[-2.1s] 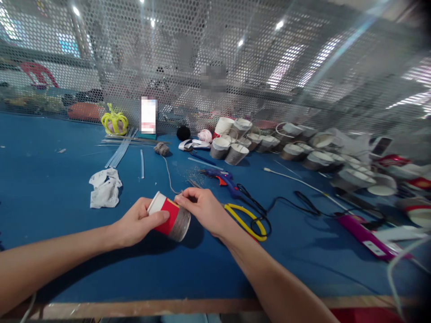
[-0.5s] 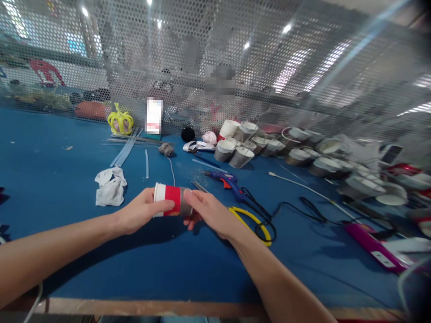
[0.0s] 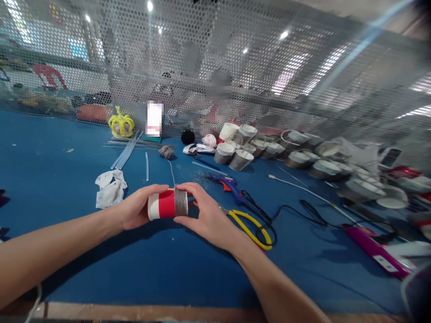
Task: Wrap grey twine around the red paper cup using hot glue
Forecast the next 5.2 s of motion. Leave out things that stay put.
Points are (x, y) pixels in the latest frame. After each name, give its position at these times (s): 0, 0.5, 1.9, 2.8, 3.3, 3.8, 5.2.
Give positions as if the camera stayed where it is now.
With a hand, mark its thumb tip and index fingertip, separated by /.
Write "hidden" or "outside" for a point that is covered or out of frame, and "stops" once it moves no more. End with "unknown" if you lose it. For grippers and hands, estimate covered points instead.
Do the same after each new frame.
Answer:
blue hot glue gun: (228, 184) (228, 184) (227, 181) (213, 204) (209, 206) (209, 209) (208, 212)
left hand: (170, 187)/(174, 193) (171, 184)/(173, 196) (170, 197)/(170, 210) (168, 194)/(169, 205) (170, 193)/(173, 205) stops
right hand: (178, 218)/(176, 189) (177, 217)/(176, 191) (229, 187)/(231, 185) (208, 214)/(219, 223) (204, 214)/(212, 221) (205, 216)/(209, 223) (204, 218)/(208, 226)

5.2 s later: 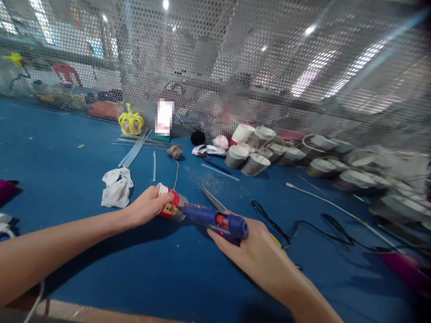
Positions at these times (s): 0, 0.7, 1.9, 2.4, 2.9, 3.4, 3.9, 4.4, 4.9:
blue hot glue gun: (218, 221) (214, 226) (214, 226) (217, 219) (218, 214) (217, 213) (215, 210) (217, 211) (218, 216)
right hand: (214, 227)/(217, 236) (213, 231)/(216, 241) (215, 230)/(217, 241) (215, 224)/(219, 235) (214, 220)/(222, 233) (215, 219)/(222, 232) (214, 216)/(223, 230) (215, 219)/(225, 232) (214, 224)/(223, 236)

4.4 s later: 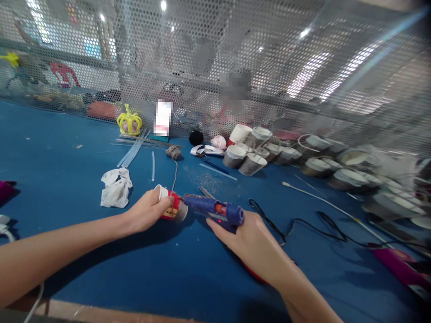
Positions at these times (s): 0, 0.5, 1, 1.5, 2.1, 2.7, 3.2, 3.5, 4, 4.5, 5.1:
red paper cup: (172, 206) (171, 205) (171, 203) (171, 203) (171, 203) (171, 204) (172, 205) (172, 206) (175, 209) (185, 228) (180, 226)
blue hot glue gun: (215, 210) (216, 215) (215, 221) (209, 226) (212, 223) (216, 215) (236, 187) (241, 177) (231, 185) (243, 193) (243, 193)
grey twine: (175, 176) (175, 176) (175, 176) (175, 176) (175, 176) (175, 176) (175, 176) (175, 176) (175, 176) (177, 181) (200, 176)
left hand: (172, 198)/(174, 210) (174, 197)/(180, 207) (173, 197)/(180, 207) (174, 194)/(177, 204) (174, 194)/(179, 205) (173, 195)/(177, 207) (171, 195)/(169, 206) (172, 195)/(173, 205) (175, 199)/(178, 211) (183, 229)/(173, 244) (182, 212)/(181, 222)
right hand: (213, 218)/(224, 230) (213, 222)/(221, 234) (215, 226)/(218, 236) (212, 232)/(210, 238) (213, 230)/(215, 239) (214, 222)/(221, 234) (229, 195)/(231, 197) (236, 182)/(239, 190) (234, 186)/(238, 195) (186, 196)/(172, 211) (208, 190)/(206, 198)

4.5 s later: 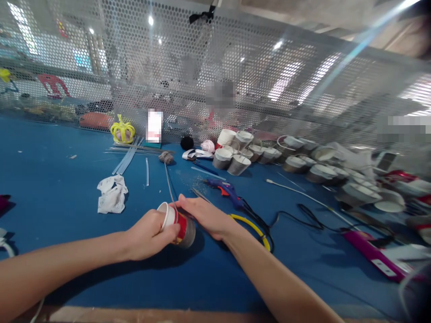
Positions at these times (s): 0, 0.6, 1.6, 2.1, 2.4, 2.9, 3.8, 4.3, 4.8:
red paper cup: (178, 226) (174, 224) (179, 231) (180, 231) (180, 230) (178, 228) (177, 221) (177, 212) (172, 202)
grey twine: (170, 184) (190, 178) (184, 184) (178, 185) (178, 185) (177, 185) (175, 182) (174, 179) (172, 176)
left hand: (177, 227)/(168, 242) (176, 211)/(175, 221) (181, 223)/(179, 240) (181, 227)/(181, 245) (180, 227)/(180, 247) (178, 225)/(181, 242) (175, 205)/(175, 215) (176, 195)/(178, 203) (170, 188)/(172, 193)
right hand: (178, 197)/(166, 211) (197, 190)/(196, 196) (191, 191)/(194, 200) (186, 196)/(189, 206) (184, 199)/(187, 209) (181, 202)/(186, 212) (178, 201)/(183, 209) (183, 204)/(184, 203) (190, 191)/(188, 194)

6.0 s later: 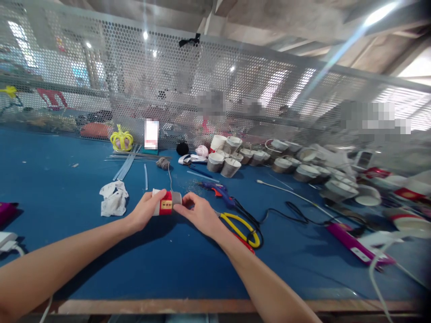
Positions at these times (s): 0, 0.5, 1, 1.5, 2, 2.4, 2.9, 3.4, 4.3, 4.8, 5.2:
red paper cup: (167, 203) (167, 203) (172, 210) (171, 215) (173, 214) (169, 205) (166, 199) stops
blue hot glue gun: (220, 191) (220, 191) (220, 191) (220, 191) (220, 191) (216, 189) (211, 180) (201, 205) (200, 210) (200, 210) (200, 206)
left hand: (167, 189)/(171, 201) (171, 190)/(173, 198) (177, 209)/(173, 218) (176, 207)/(168, 217) (178, 205)/(164, 218) (171, 194)/(163, 209) (165, 188)/(159, 204) (167, 189)/(169, 206) (167, 188)/(165, 205) stops
right hand: (174, 205)/(183, 207) (178, 211)/(185, 215) (187, 198)/(175, 200) (182, 203)/(166, 201) (209, 185)/(208, 181) (220, 195)/(221, 193) (205, 189)/(205, 193) (197, 211)/(202, 215) (198, 215)/(204, 219) (198, 215)/(202, 218) (198, 210)/(204, 216)

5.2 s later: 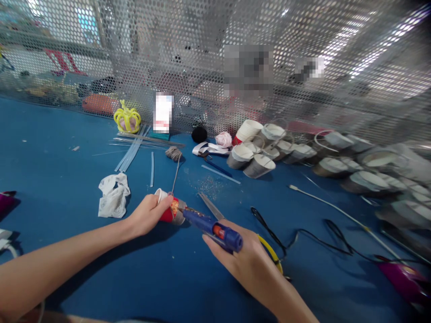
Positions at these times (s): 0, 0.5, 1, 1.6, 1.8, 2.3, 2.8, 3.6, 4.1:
blue hot glue gun: (213, 230) (214, 229) (214, 224) (213, 220) (214, 220) (215, 222) (215, 226) (215, 233) (212, 237)
left hand: (171, 197)/(168, 215) (172, 198)/(169, 216) (172, 198)/(166, 218) (173, 200)/(160, 216) (173, 200)/(159, 216) (173, 199)/(160, 215) (173, 200)/(165, 220) (172, 198)/(166, 217) (172, 197)/(164, 216)
right hand: (210, 235)/(217, 243) (210, 234)/(216, 241) (209, 230)/(211, 234) (207, 227)/(213, 234) (208, 227)/(213, 234) (208, 229)/(216, 239) (209, 231)/(213, 236) (211, 241)/(216, 244) (209, 243)/(215, 250)

